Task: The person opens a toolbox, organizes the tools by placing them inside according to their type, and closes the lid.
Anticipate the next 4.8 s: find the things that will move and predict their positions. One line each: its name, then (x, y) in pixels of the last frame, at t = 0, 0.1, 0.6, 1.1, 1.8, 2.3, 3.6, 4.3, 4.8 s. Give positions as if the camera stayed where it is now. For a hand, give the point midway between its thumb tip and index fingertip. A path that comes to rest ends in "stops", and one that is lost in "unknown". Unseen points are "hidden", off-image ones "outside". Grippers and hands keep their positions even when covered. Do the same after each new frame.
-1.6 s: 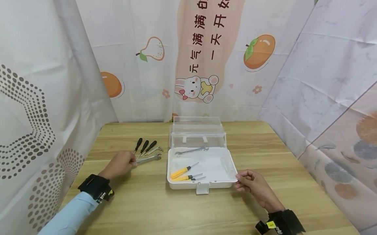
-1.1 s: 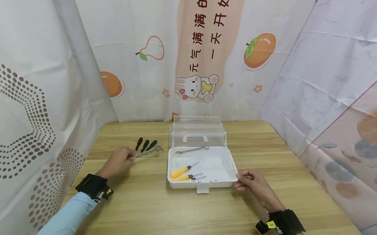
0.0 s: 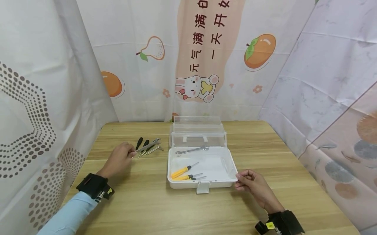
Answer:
silver combination wrench: (147, 146) (147, 146) (147, 145) (150, 142) (152, 142) (154, 141) (161, 143) (164, 142) (167, 143)
left hand: (137, 154) (137, 154) (138, 153) (141, 150) (143, 150) (144, 149) (152, 149) (155, 149) (158, 149)

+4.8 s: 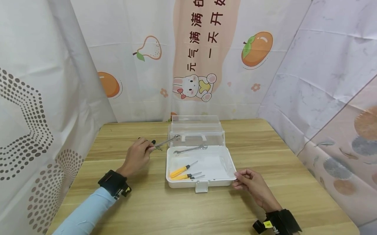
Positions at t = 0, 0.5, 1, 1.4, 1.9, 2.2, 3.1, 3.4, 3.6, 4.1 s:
silver combination wrench: (165, 142) (167, 143) (169, 143) (171, 143) (173, 142) (175, 143) (181, 143) (183, 143) (183, 143) (187, 146)
left hand: (156, 149) (158, 149) (159, 148) (161, 148) (163, 148) (165, 148) (171, 147) (173, 148) (174, 148) (177, 149)

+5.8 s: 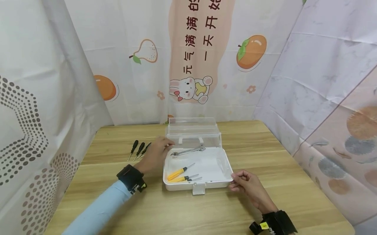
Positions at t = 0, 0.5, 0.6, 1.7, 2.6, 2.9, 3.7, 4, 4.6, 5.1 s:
long silver hex key: hidden (149, 152) (149, 152) (147, 156) (143, 155) (142, 151) (141, 146) (141, 145) (142, 142) (144, 140)
left hand: (174, 147) (130, 157) (129, 160) (142, 161) (138, 159) (136, 157) (136, 151) (136, 149) (137, 147) (139, 145)

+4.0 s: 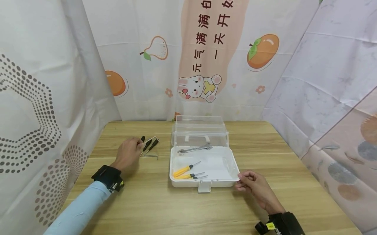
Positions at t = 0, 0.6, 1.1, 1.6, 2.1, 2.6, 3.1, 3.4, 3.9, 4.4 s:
long silver hex key: (148, 141) (150, 139) (152, 137) (153, 135) (156, 134) (159, 133) (164, 132) (166, 130) (170, 131) (172, 131)
left hand: (143, 145) (145, 143) (147, 141) (149, 140) (152, 138) (155, 137) (159, 136) (161, 135) (164, 135) (167, 136)

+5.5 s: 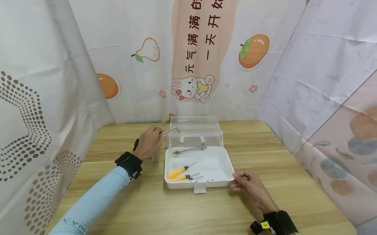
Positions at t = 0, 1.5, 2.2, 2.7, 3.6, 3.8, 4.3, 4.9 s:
long silver hex key: (170, 131) (182, 132) stops
left hand: (164, 134) (177, 132) (137, 158) (147, 160) (142, 165) (143, 166) (143, 164) (140, 159)

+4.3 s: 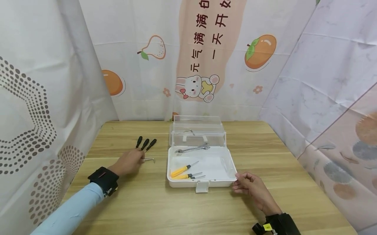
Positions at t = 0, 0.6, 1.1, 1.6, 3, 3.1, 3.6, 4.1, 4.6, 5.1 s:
short silver hex key: (148, 159) (146, 154) (145, 150) (144, 148) (147, 142) (147, 142) (148, 141) (151, 138) (154, 136) (159, 135)
left hand: (146, 161) (144, 157) (142, 154) (142, 151) (144, 146) (145, 146) (146, 144) (149, 142) (152, 140) (156, 139)

